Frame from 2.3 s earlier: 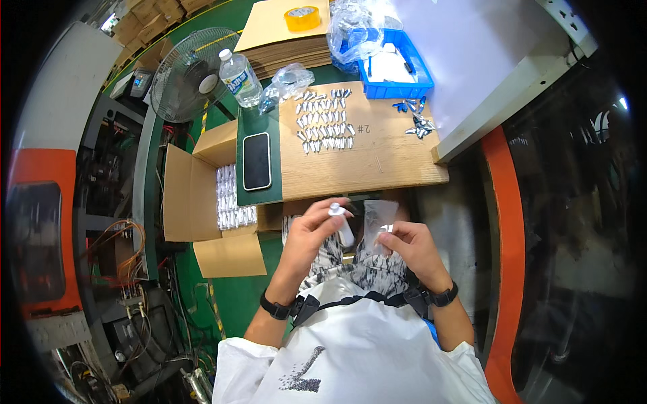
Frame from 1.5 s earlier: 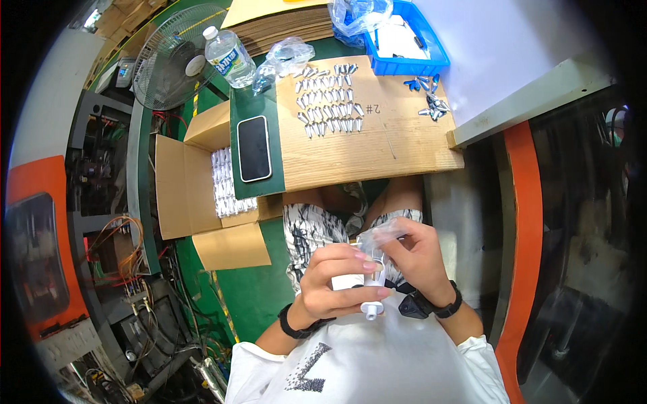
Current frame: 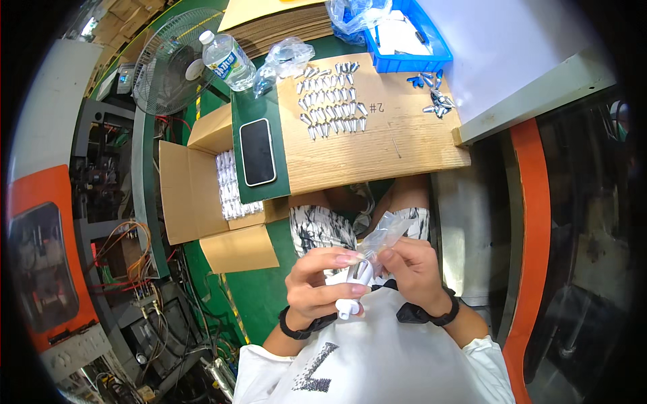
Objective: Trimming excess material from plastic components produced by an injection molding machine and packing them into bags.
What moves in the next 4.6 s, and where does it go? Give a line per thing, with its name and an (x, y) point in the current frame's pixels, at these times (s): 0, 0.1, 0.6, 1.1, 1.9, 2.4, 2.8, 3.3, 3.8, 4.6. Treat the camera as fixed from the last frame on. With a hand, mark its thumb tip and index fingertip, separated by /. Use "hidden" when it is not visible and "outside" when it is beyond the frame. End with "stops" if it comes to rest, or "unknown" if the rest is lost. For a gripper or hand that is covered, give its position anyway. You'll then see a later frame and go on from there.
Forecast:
white plastic part with metal insert: (355, 286) (352, 288) (352, 287) (348, 269) (323, 238) (280, 251) (223, 213) (233, 223) (242, 230) (235, 228)
small clear plastic bag: (384, 235) (379, 236) (375, 239) (367, 246) (323, 238) (280, 251) (223, 213) (233, 223) (242, 230) (235, 228)
left hand: (369, 311)/(363, 291) (367, 312)/(358, 293) (364, 315)/(358, 296) (363, 290)/(348, 270) (327, 252)/(309, 219) (282, 255)/(275, 243) (227, 213)/(225, 212) (247, 225)/(248, 227) (242, 231)/(242, 229) (284, 211)/(277, 213)
right hand: (380, 251)/(375, 262) (378, 252)/(373, 265) (373, 260)/(370, 265) (365, 265)/(367, 259) (338, 248)/(339, 248) (302, 256)/(302, 253) (342, 239)/(343, 235) (382, 253)/(384, 250) (395, 260)/(397, 258) (396, 271)/(397, 266)

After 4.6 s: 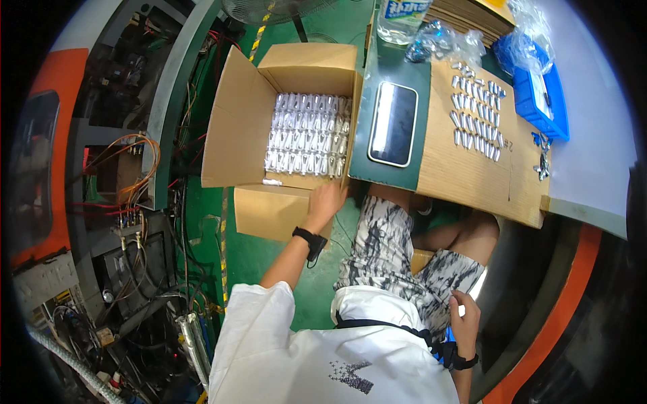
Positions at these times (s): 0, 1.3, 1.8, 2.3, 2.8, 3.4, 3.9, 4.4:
left hand: (348, 189)/(335, 186) (345, 205)/(344, 187) (345, 212)/(346, 187) (330, 204)/(316, 193) (328, 191)/(318, 192) (332, 184)/(322, 187) (338, 185)/(328, 186) (333, 183)/(320, 183)
right hand: (455, 299)/(456, 294) (470, 304)/(471, 298) (474, 301)/(475, 296) (471, 297)/(472, 292) (474, 298)/(474, 293) (477, 299)/(478, 294) (474, 298)/(475, 293) (500, 315)/(503, 310)

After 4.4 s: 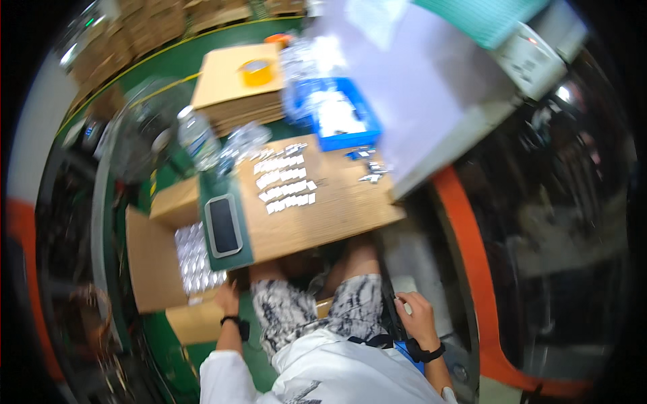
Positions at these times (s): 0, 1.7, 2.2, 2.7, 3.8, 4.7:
left hand: (232, 284)/(225, 288) (275, 227)/(274, 223) (281, 231)/(281, 227) (280, 231)/(278, 227) (220, 220)/(196, 199) (233, 216)/(204, 203)

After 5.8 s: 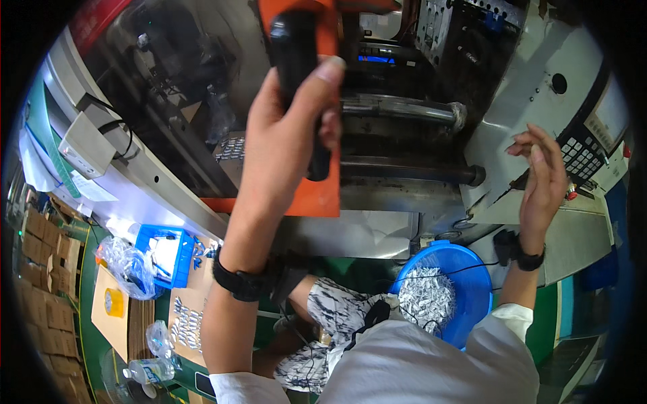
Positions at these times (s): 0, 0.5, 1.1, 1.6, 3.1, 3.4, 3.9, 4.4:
orange sliding machine door with window and black handle: (222, 106) (168, 113) (122, 93) (114, 112) (201, 133) stops
white molded plastic handle: hidden hidden hidden hidden (329, 195) (261, 297) (241, 337) (246, 349)
white molded plastic handle: hidden hidden hidden hidden (312, 138) (229, 254) (239, 312) (263, 360)
white plastic runner sprue: hidden hidden hidden hidden (304, 174) (237, 280) (253, 328) (256, 355)
left hand: (342, 69)/(333, 75) (163, 96)/(185, 109) (156, 116)/(161, 130) (148, 134)/(153, 141) (292, 243)/(270, 235) (271, 298)/(240, 298) (263, 339)/(260, 339) (258, 355)/(260, 347)
right hand: (537, 151)/(532, 123) (530, 54)/(515, 39) (376, 27)/(382, 21) (355, 18)/(359, 9) (316, 210)/(304, 181) (259, 302)/(235, 287) (267, 332)/(252, 331) (265, 347)/(259, 346)

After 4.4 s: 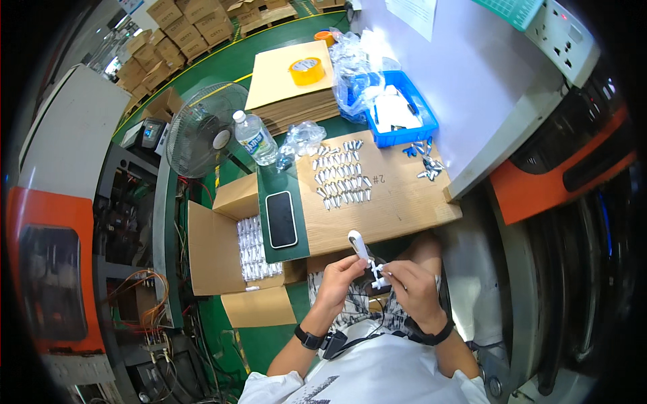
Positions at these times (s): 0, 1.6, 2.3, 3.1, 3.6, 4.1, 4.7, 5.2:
white molded plastic handle: (358, 244) (322, 234) stops
white molded plastic handle: (381, 284) (395, 291) (348, 233) stops
white plastic runner sprue: (376, 270) (405, 273) hidden hidden hidden hidden hidden hidden
silver metal insert: hidden hidden (366, 196) (367, 194) (369, 196) (370, 193) (418, 243) (438, 262)
silver metal insert: hidden hidden (360, 197) (360, 197) (360, 197) (360, 197) (409, 252) (433, 270)
left hand: (362, 262)/(369, 259) (384, 279)/(389, 277) (339, 249)/(344, 246) (184, 400)/(195, 391) outside unknown
right hand: (390, 277)/(390, 271) (416, 278)/(419, 273) (461, 387)/(465, 384) (367, 207)/(366, 197) (369, 204)/(370, 198) (375, 199)/(374, 199) (425, 253)/(422, 253) (448, 273)/(447, 268)

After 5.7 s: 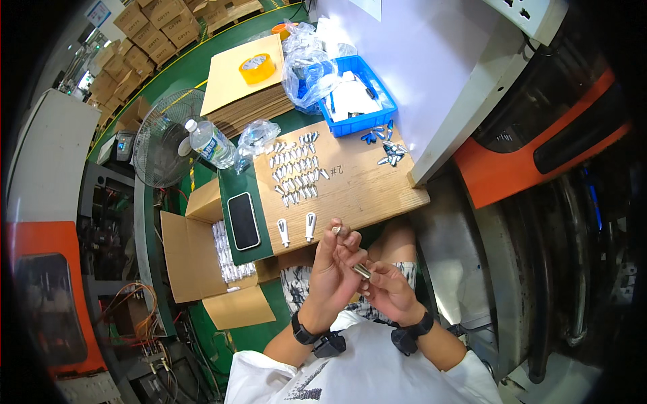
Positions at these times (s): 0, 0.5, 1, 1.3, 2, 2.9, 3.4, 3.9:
silver metal insert: (362, 271) (375, 278) (530, 275) hidden hidden hidden hidden hidden
silver metal insert: (337, 230) (367, 237) (423, 222) (618, 227) (608, 163) (622, 197) (625, 256) hidden
left hand: (322, 231)/(335, 225) (363, 242)/(354, 229) (426, 231)/(410, 205) (602, 218)/(622, 212) (601, 163)/(618, 161) (611, 194)/(624, 188) (612, 250)/(629, 239) unknown
right hand: (376, 275)/(369, 270) (368, 276)/(370, 264) (533, 278)/(537, 272) unknown

